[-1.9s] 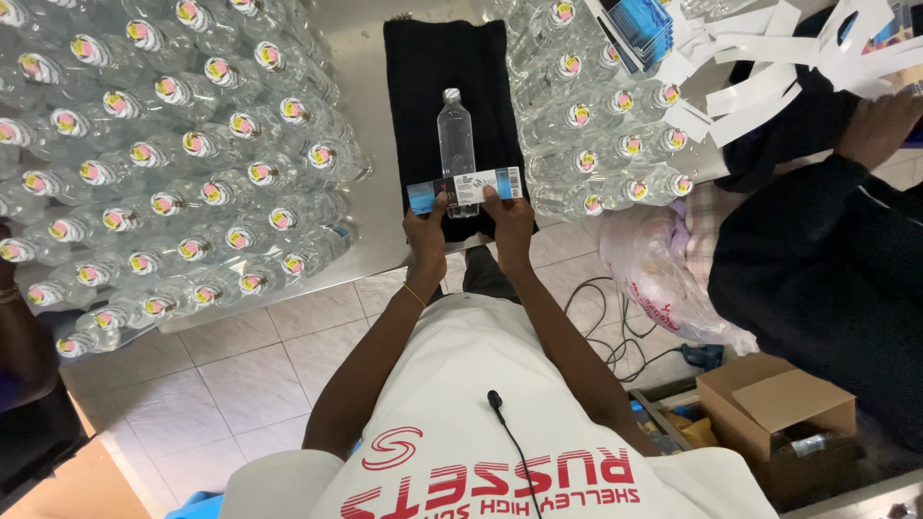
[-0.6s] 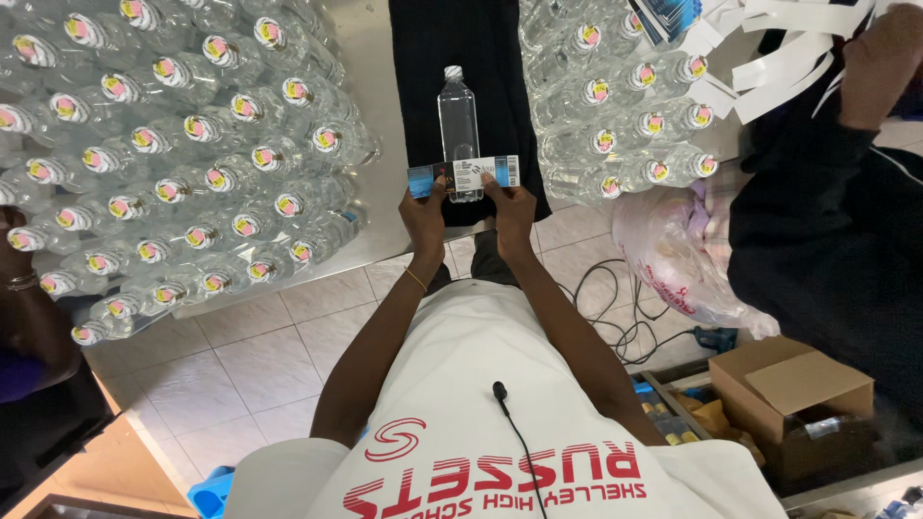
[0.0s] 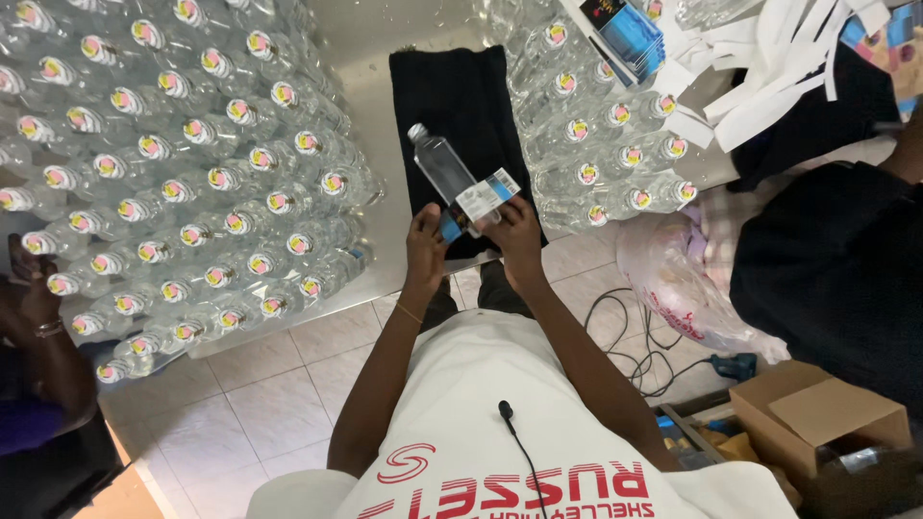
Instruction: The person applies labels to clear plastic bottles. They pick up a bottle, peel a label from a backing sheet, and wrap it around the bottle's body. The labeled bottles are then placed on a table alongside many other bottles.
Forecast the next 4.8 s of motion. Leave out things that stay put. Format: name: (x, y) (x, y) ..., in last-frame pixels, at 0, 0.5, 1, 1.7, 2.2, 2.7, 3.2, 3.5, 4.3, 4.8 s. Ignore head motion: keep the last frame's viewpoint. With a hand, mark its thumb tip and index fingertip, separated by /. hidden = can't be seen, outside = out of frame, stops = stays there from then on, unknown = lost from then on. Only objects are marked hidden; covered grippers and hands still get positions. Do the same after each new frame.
clear plastic bottle: (450, 177) (453, 200) (495, 187) (426, 234) (373, 241) hidden hidden hidden hidden hidden
blue, black and white label: (479, 202) (488, 232) (477, 213) hidden hidden hidden hidden hidden hidden hidden
clear plastic bottle: hidden hidden hidden hidden hidden outside outside (460, 170) (473, 196) (473, 196)
blue, black and white label: hidden hidden hidden hidden hidden hidden (570, 4) (574, 1) (465, 177) (429, 217)
white backing strip: hidden hidden hidden hidden hidden hidden hidden hidden (465, 177) (429, 217)
left hand: (437, 209)/(433, 209) (472, 209)/(448, 183) (461, 267)/(440, 235) (440, 241)/(398, 221) (391, 224)/(390, 216) outside outside (476, 142)/(451, 151) (388, 160)/(385, 144) (403, 229)/(413, 211)
right hand: (477, 219)/(504, 191) (475, 250)/(496, 198) (461, 229)/(467, 174) (432, 253)/(415, 214) (369, 239)/(378, 189) (547, 135)/(531, 118) (584, 70)/(585, 51) (600, 52)/(602, 38) (535, 205)/(536, 180) (423, 241)/(426, 211)

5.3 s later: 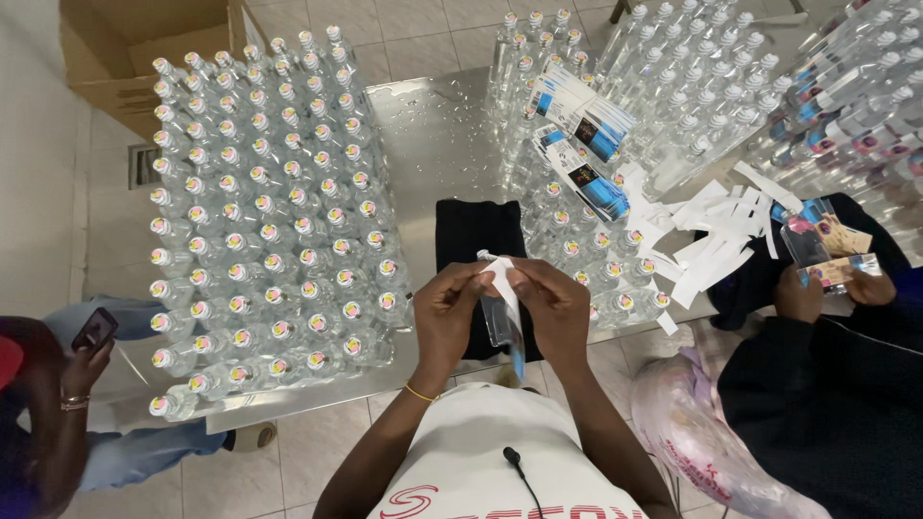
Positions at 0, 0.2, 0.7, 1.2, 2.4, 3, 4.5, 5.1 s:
blue, black and white label: (509, 310) (506, 263) (531, 263) (560, 282) (810, 344) (601, 253) (496, 328) (494, 329)
white backing strip: (503, 285) (506, 263) (534, 258) (560, 282) (657, 160) hidden hidden hidden
left hand: (482, 274)/(486, 263) (463, 259)/(463, 253) (521, 252)/(522, 255) (566, 261)/(556, 227) (628, 117)/(635, 119) (547, 256)/(574, 275) (486, 329)/(482, 334) (484, 333)/(480, 336)
right hand: (511, 276)/(508, 262) (565, 254)/(558, 250) (575, 262)/(563, 265) (584, 272)/(582, 260) (871, 381)/(857, 380) (594, 313)/(581, 298) (516, 319)/(520, 329) (513, 320)/(516, 332)

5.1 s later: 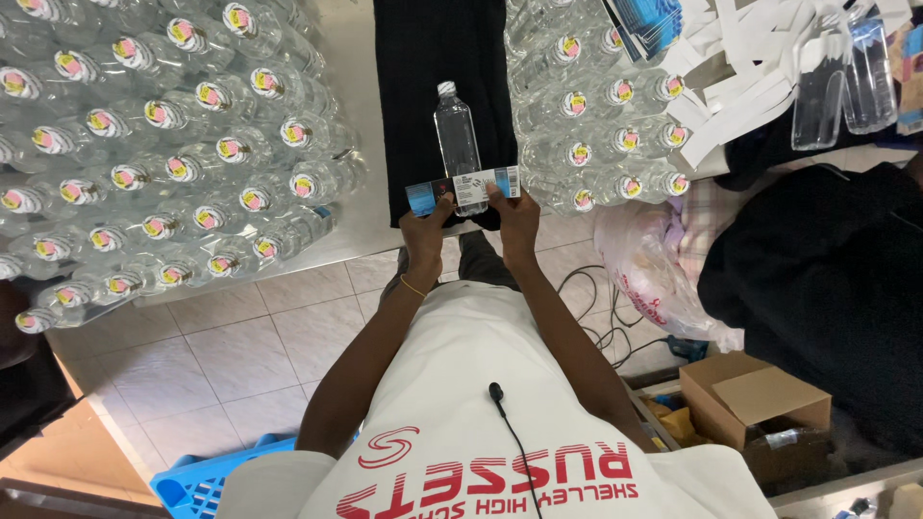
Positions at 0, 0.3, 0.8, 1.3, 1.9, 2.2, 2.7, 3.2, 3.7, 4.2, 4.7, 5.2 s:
clear plastic bottle: (459, 147) (459, 147) (423, 191) (451, 190) (442, 214) (392, 233) (334, 226) hidden hidden hidden hidden hidden
blue, black and white label: (463, 189) (462, 188) (464, 215) (459, 231) (421, 236) hidden hidden hidden hidden hidden hidden hidden
clear plastic bottle: (562, 199) (562, 199) (562, 199) (562, 199) (562, 199) (562, 199) (562, 199) (567, 198) (571, 197) (509, 212) (440, 143) (462, 146)
blue, black and white label: hidden hidden hidden hidden hidden hidden hidden outside outside outside (551, 98) (466, 127)
white backing strip: hidden hidden hidden hidden hidden hidden hidden hidden hidden outside (550, 98) (466, 128)
left hand: (451, 192)/(446, 194) (449, 193)/(443, 194) (431, 180)/(420, 174) (470, 223)/(436, 156) (438, 251)/(395, 201) (410, 233)/(375, 212) (380, 281)/(377, 284) outside (585, 252)/(596, 206) (514, 223)/(470, 164) (453, 91)/(421, 59) (372, 108)/(375, 96)
right hand: (487, 181)/(490, 193) (485, 181)/(488, 185) (462, 238)/(499, 185) (446, 242)/(457, 177) (414, 269)/(414, 189) (386, 258)/(372, 223) (345, 240)/(336, 204) (549, 134)/(549, 121) (614, 34)/(620, 16) (678, 86)/(686, 69) (611, 162)/(610, 133) (541, 180)/(548, 143)

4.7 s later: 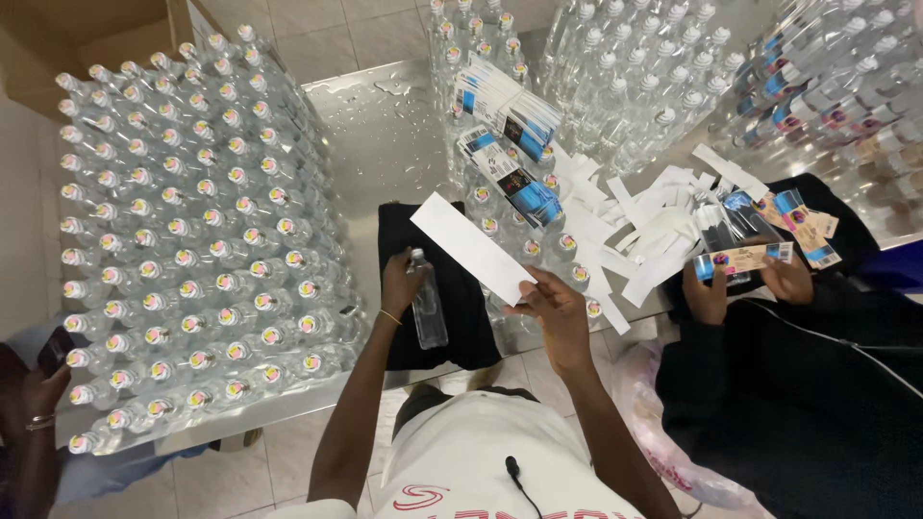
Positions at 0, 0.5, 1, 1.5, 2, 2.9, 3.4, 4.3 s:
blue, black and white label: (475, 249) (411, 266) (383, 271) (403, 267) (451, 320) (575, 287) (713, 294) (412, 314)
white backing strip: (475, 249) (411, 267) (383, 271) (403, 267) (451, 320) (575, 287) (592, 164) hidden
left hand: (433, 262)/(412, 245) (347, 256)/(351, 250) (374, 287)/(380, 275) (368, 277)/(376, 271) (459, 282)/(465, 266) (580, 261)/(590, 267) (568, 113)/(572, 107) (397, 310)/(412, 303)
right hand: (525, 287)/(523, 269) (471, 300)/(473, 276) (375, 292)/(375, 265) (490, 266)/(488, 261) (475, 293)/(477, 281) (592, 284)/(588, 278) (758, 336)/(756, 328) (441, 356)/(430, 357)

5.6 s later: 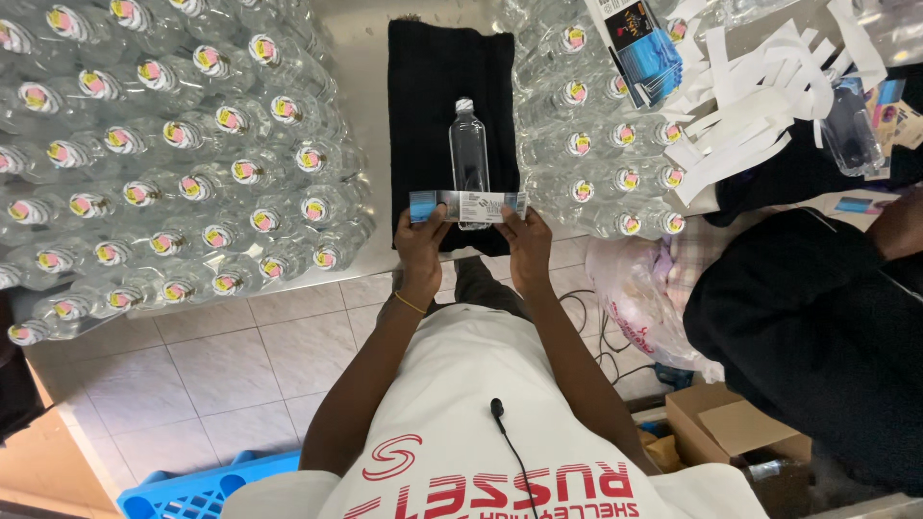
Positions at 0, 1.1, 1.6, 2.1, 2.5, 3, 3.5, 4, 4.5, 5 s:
clear plastic bottle: (470, 164) (470, 164) (473, 161) (435, 222) (485, 217) (544, 188) outside outside outside outside
blue, black and white label: (466, 206) (468, 206) (474, 202) (478, 238) (489, 241) (513, 204) hidden hidden hidden outside
left hand: (441, 207)/(428, 203) (444, 207)/(429, 207) (455, 201)/(432, 194) (449, 210)/(430, 195) (506, 244)/(460, 178) (518, 242)/(490, 194) outside outside outside (532, 173)/(546, 170)
right hand: (504, 205)/(505, 207) (499, 198)/(502, 202) (464, 214)/(514, 194) (486, 264)/(529, 217) (477, 270)/(489, 195) (497, 244)/(515, 187) (585, 151)/(628, 55) (656, 153)/(684, 111) (670, 101)/(682, 57) (633, 78)/(659, 37)

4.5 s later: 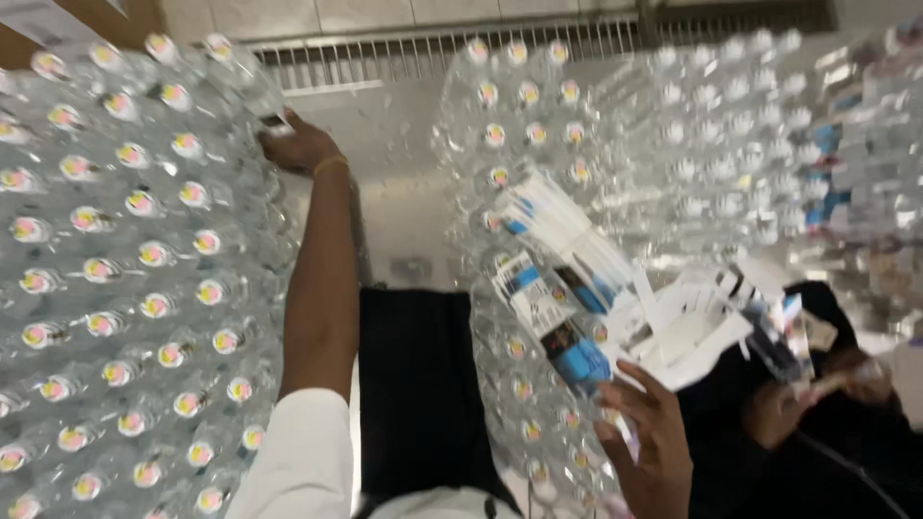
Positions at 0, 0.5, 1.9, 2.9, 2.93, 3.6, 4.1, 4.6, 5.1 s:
blue, black and white label: (554, 324) (554, 319) (447, 480) outside outside outside outside (585, 513) outside
white backing strip: hidden hidden (447, 490) outside outside outside outside outside (698, 344)
left hand: (284, 111)/(252, 130) (492, 448)/(504, 436) (376, 479)/(384, 444) outside outside outside outside (560, 481)/(579, 466) (744, 384)/(732, 315)
right hand: (601, 424)/(606, 387) (570, 375)/(586, 347) outside/(498, 496) outside outside outside outside outside outside

